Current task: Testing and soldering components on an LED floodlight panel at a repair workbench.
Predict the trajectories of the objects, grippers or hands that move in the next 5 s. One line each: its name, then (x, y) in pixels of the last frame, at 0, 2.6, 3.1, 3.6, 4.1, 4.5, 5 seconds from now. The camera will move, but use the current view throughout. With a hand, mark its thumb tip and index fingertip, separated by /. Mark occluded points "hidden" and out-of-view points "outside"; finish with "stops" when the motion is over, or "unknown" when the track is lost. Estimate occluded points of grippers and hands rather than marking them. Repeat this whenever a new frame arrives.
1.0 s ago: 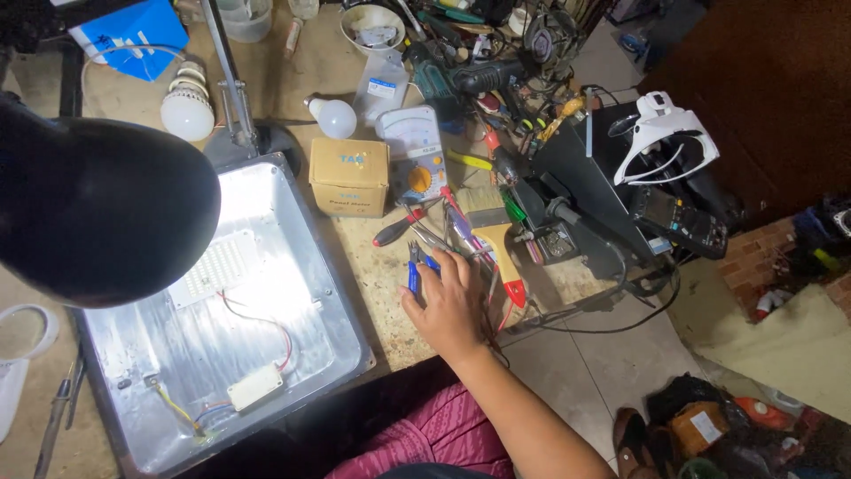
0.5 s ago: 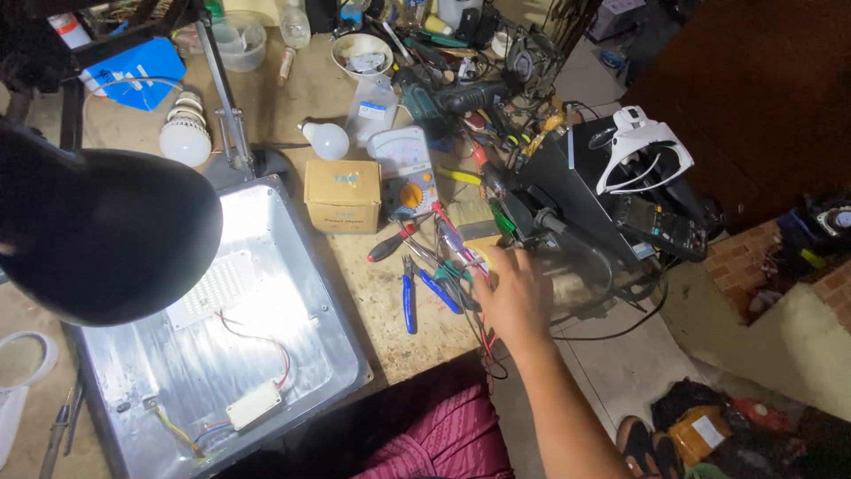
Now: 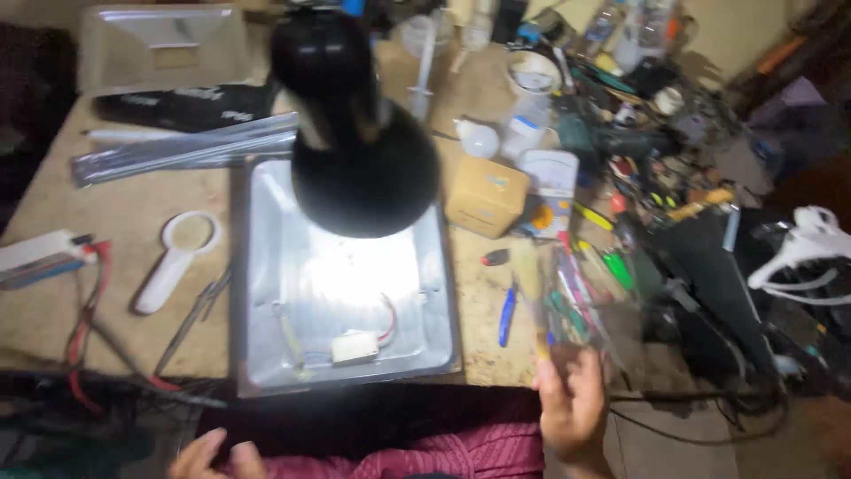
small dark cleaning pad: hidden (658, 324) (776, 338) (645, 338) (635, 350) (748, 344) (633, 350)
right hand: (541, 362)/(546, 358) (642, 331)/(653, 319) (777, 357)/(792, 351) (663, 362)/(664, 350) (632, 353)/(631, 346) (723, 338)/(721, 321) (624, 358)/(630, 339)

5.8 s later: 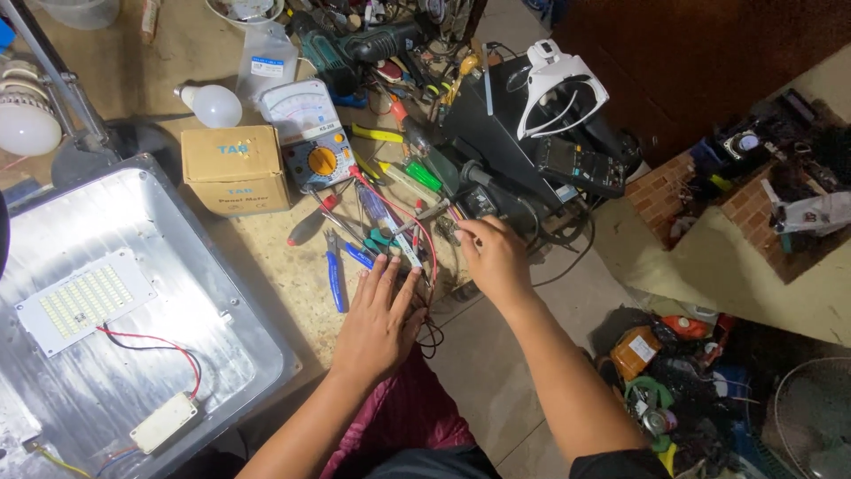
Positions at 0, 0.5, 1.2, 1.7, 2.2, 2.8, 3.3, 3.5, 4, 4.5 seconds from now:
small dark cleaning pad: (459, 234) (459, 213) (475, 243) (481, 207) hidden hidden hidden hidden hidden hidden
left hand: (425, 316)/(419, 269) (425, 318)/(418, 270) (426, 315)/(418, 269) (427, 295)/(417, 264) (411, 219)/(412, 223) (400, 231)/(385, 219) (415, 410)/(398, 404) (333, 454)/(328, 445) outside outside
right hand: (462, 238)/(459, 226) (461, 217)/(461, 214) (472, 244)/(469, 240) (487, 215)/(486, 201) (474, 218)/(473, 211) (478, 219)/(471, 209) (461, 220)/(468, 204) (461, 223)/(465, 208) (475, 219)/(471, 212) (479, 217)/(477, 207)

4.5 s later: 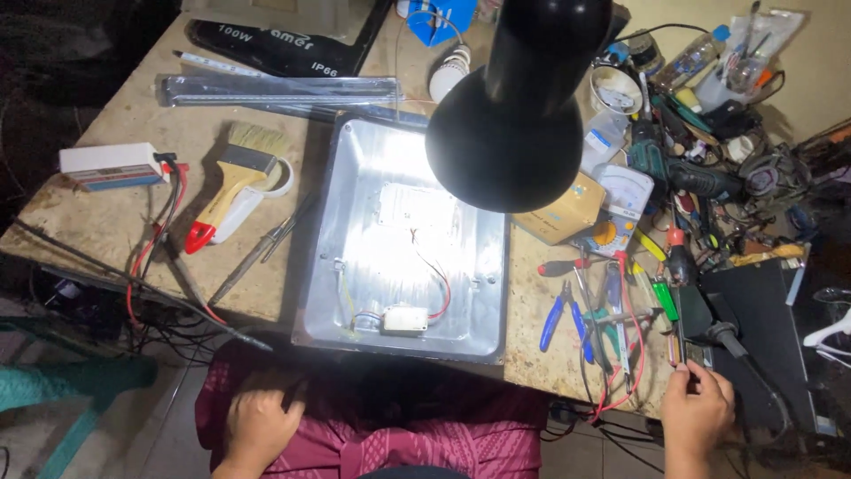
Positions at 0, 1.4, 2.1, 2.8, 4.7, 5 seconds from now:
left hand: (302, 393)/(290, 393) (302, 383)/(312, 377) (137, 280)/(125, 295) (283, 330)/(293, 319) (258, 379)/(232, 348) (222, 363)/(209, 352)
right hand: (687, 372)/(691, 362) (527, 361)/(527, 335) (519, 343)/(515, 324) (519, 345)/(509, 327) (556, 228)/(590, 158) (561, 252)/(579, 169)

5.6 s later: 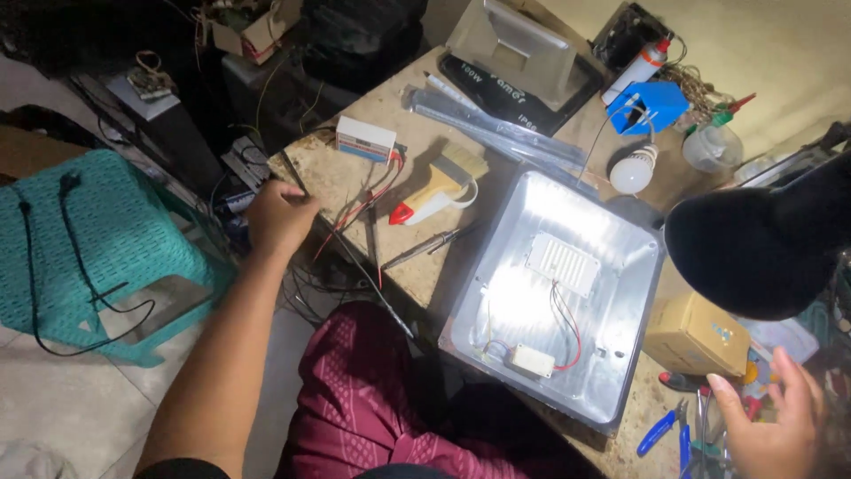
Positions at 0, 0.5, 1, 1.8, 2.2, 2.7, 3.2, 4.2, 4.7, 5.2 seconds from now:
paintbrush with red-tipped wooden handle: (441, 182) (441, 182) (441, 182) (441, 182) (441, 182) (435, 175) (477, 166) stops
black power cord with plug: hidden hidden hidden hidden hidden hidden hidden (182, 190) outside outside
black flexible cable with silver end: (326, 224) (303, 242) (284, 316) hidden hidden hidden hidden hidden hidden hidden
left hand: (315, 200)/(301, 196) (273, 215)/(265, 205) (297, 341)/(282, 347) (407, 299)/(396, 296) (364, 319)/(375, 323) (370, 246)/(347, 218) (386, 241)/(382, 216) (194, 199)/(186, 209) outside outside
right hand: (715, 380)/(782, 350) (579, 381)/(610, 343) (422, 422)/(422, 383) (400, 425)/(403, 381) (440, 440)/(447, 441) (429, 199)/(403, 193) (459, 175)/(453, 166) (382, 152)/(381, 131) (377, 154)/(376, 135) (382, 152)/(382, 132)

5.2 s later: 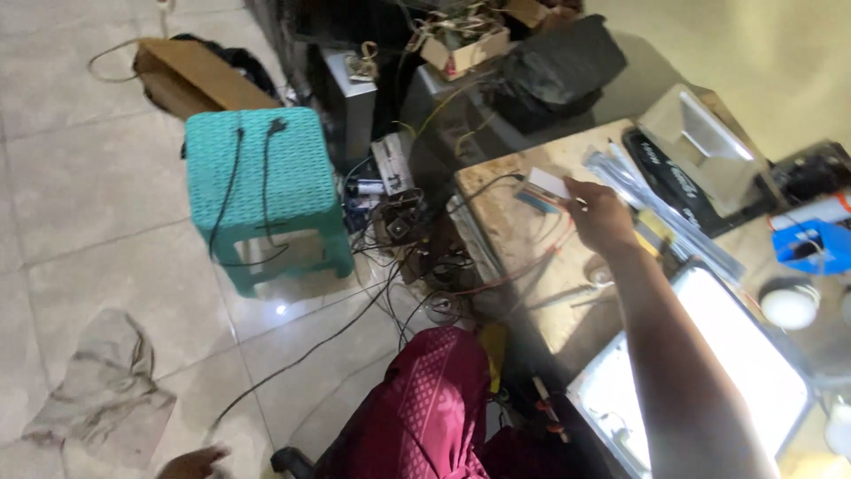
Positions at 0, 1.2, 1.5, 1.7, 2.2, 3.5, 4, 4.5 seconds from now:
black power cord with plug: (217, 432) (426, 226) (446, 228) (438, 209) (444, 209) hidden hidden hidden
left hand: (236, 424)/(252, 431) (414, 229)/(411, 227) (435, 225)/(434, 224) (428, 214)/(424, 212) (436, 214)/(430, 211) (439, 214)/(438, 211) unknown
right hand: (564, 199)/(567, 182) (542, 343)/(551, 323) (536, 377)/(550, 353) (535, 389)/(549, 364) (538, 400)/(551, 377) outside outside outside

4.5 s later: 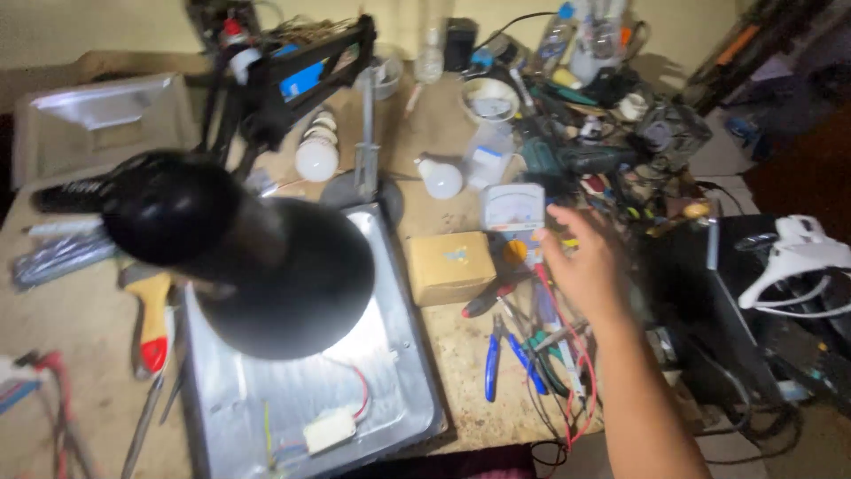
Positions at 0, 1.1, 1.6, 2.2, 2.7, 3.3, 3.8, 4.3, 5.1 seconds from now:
white magnifying glass: (162, 339) (162, 339) (162, 339) (163, 326) (135, 348) (422, 411) (472, 331) (470, 329) (472, 337)
small TAB cardboard box: (451, 267) (451, 267) (456, 265) (459, 285) stops
left hand: (55, 445)/(69, 422) (140, 353)/(92, 348) (150, 343)/(135, 342) (170, 345)/(144, 342) (131, 372)/(119, 399) (397, 466)/(418, 445) (446, 376)/(454, 348) (448, 376)/(454, 347) (454, 385)/(457, 356)
right hand: (541, 232)/(551, 210) (455, 379)/(455, 351) (468, 302)/(460, 226) (474, 318)/(461, 248) (496, 326)/(511, 244) (424, 445)/(393, 416) (467, 349)/(441, 356) (467, 345)/(440, 349) (464, 357)/(436, 353)

